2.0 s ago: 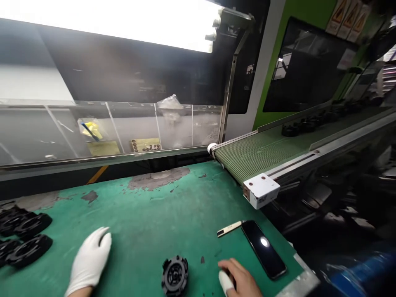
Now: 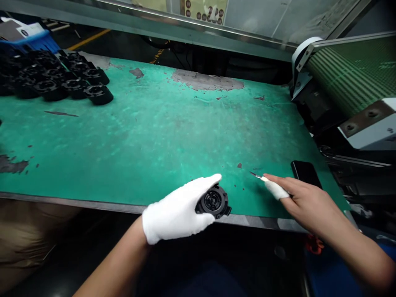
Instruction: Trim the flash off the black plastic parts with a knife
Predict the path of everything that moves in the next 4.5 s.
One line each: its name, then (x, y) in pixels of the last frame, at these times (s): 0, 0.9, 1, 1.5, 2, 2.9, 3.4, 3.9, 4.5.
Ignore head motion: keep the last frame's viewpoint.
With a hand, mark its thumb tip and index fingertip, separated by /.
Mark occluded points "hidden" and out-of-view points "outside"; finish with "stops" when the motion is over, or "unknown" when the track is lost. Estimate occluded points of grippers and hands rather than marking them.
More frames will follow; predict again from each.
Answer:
round black plastic part: (213, 202) (199, 197) (189, 189) (189, 190) (188, 192) (186, 201) (193, 200) (198, 199) (199, 198)
white-handled trimming knife: (266, 180) (259, 173) (246, 183) (213, 182) (245, 150) (210, 201) hidden hidden (221, 199)
left hand: (205, 209)/(216, 176) (199, 212)/(199, 171) (177, 192)/(181, 165) (200, 199)/(180, 169) (191, 198)/(181, 167) (198, 222)/(180, 177) (115, 168)/(127, 161) (201, 214)/(194, 177) (201, 209)/(194, 176)
right hand: (278, 189)/(263, 176) (272, 181)/(256, 170) (264, 193)/(247, 181) (230, 185)/(212, 177) (255, 159)/(243, 150) (232, 210)/(212, 198) unknown

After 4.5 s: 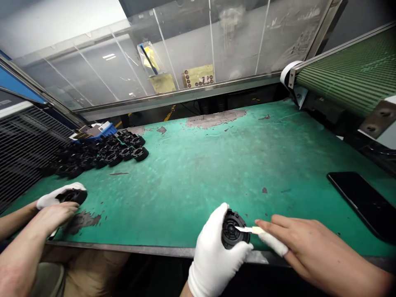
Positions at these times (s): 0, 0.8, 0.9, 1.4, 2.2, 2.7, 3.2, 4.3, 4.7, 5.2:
round black plastic part: (234, 230) (234, 229) (235, 229) (235, 228) (231, 225) hidden hidden (232, 224) stops
white-handled trimming knife: (256, 230) (258, 227) (259, 228) (257, 229) (255, 231) (241, 221) (244, 222) (250, 225) (251, 227) (247, 224)
left hand: (239, 244)/(223, 207) (253, 241)/(224, 208) (254, 242)/(223, 208) (260, 246)/(231, 210) (253, 250)/(229, 203) unknown
right hand: (286, 241)/(255, 228) (287, 246)/(260, 222) (284, 243)/(259, 222) (279, 236)/(256, 225) (270, 237)/(253, 231) (258, 231)/(246, 219) (263, 234)/(246, 221) (272, 233)/(249, 221) (276, 235)/(251, 225) (276, 233)/(251, 222)

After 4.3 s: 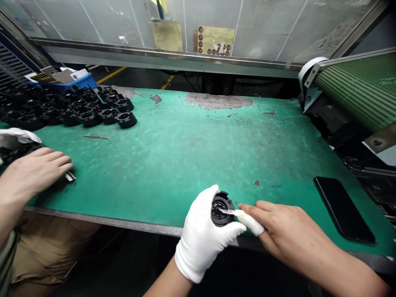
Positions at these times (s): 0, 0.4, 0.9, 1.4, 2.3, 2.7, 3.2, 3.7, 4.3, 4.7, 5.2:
white-handled trimming knife: (238, 213) (239, 215) (236, 211) (237, 207) (242, 220) (240, 220) (243, 211) (245, 205) (242, 200) (242, 200) (250, 215)
right hand: (259, 223)/(238, 209) (263, 224)/(239, 213) (264, 223)/(240, 210) (253, 219)/(235, 209) (254, 232)/(237, 219) (258, 231)/(235, 222) (262, 221)/(246, 225) (266, 211)/(245, 207) (257, 201)/(241, 202) (260, 201)/(242, 201) (267, 229)/(248, 220)

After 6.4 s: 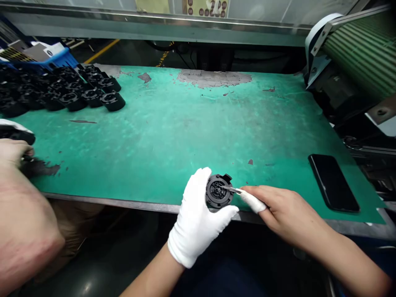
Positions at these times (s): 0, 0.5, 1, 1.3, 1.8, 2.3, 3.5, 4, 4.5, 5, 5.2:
white-handled trimming knife: (241, 191) (241, 202) (231, 182) (240, 180) (244, 192) (245, 201) (239, 192) (240, 186) (245, 203) (247, 199) (252, 201)
left hand: (232, 208)/(206, 172) (233, 204)/(213, 174) (223, 219)/(209, 192) (227, 226)/(206, 193) (234, 207)/(212, 173) (233, 206)/(212, 174) (235, 203)/(215, 173) (234, 199)/(220, 174) (243, 201)/(225, 180) (242, 201)/(228, 186) (239, 203)/(225, 180)
right hand: (256, 201)/(240, 192) (258, 215)/(240, 208) (234, 193)/(224, 181) (250, 192)/(233, 181) (255, 199)/(242, 193) (255, 213)/(239, 205) (252, 199)/(240, 188) (252, 192)/(241, 183) (262, 213)/(246, 199) (264, 213)/(250, 198) (266, 211)/(250, 197)

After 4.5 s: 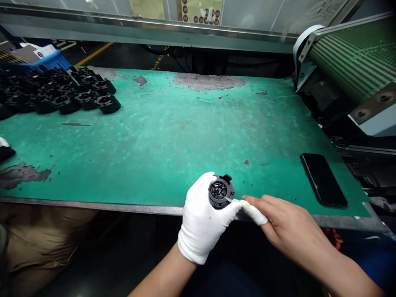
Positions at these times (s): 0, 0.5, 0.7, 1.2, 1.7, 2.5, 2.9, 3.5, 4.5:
round black plastic part: (220, 192) (221, 192) (221, 194) (214, 188) (213, 187) (218, 197) stops
white-handled trimming knife: (242, 203) (244, 199) (248, 200) (239, 197) (235, 192) (239, 211) (241, 207) (238, 211) (237, 210)
left hand: (240, 201)/(222, 181) (238, 200)/(225, 186) (236, 202)/(221, 180) (221, 208)/(220, 170) (220, 205)/(220, 171) (235, 213)/(211, 178) (235, 214)/(213, 178) (235, 214)/(214, 178) (237, 216)/(216, 178)
right hand: (258, 212)/(243, 199) (260, 212)/(246, 197) (262, 209)/(247, 197) (252, 200)/(237, 196) (253, 195)/(236, 189) (255, 224)/(233, 212) (258, 222)/(234, 210) (253, 223)/(232, 213) (255, 220)/(231, 215)

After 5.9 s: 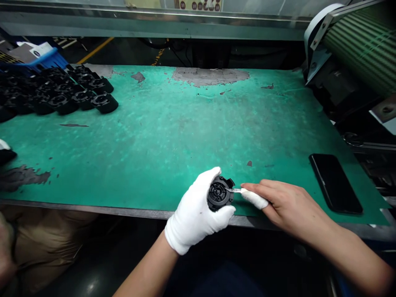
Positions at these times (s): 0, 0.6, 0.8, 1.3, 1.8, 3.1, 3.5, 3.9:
white-handled trimming knife: (243, 191) (245, 199) (243, 202) (239, 198) (239, 198) (243, 197) (248, 206) (244, 210)
left hand: (229, 207)/(218, 171) (216, 198)/(215, 167) (219, 200)/(212, 168) (236, 208)/(221, 178) (235, 207)/(223, 179) (236, 203)/(225, 183) (231, 214)/(219, 178) (232, 218)/(217, 178)
right hand: (257, 196)/(242, 189) (255, 203)/(240, 198) (256, 210)/(240, 201) (256, 210)/(240, 195) (256, 210)/(240, 194) (257, 206)/(242, 191) (263, 217)/(244, 206) (262, 220)/(239, 207)

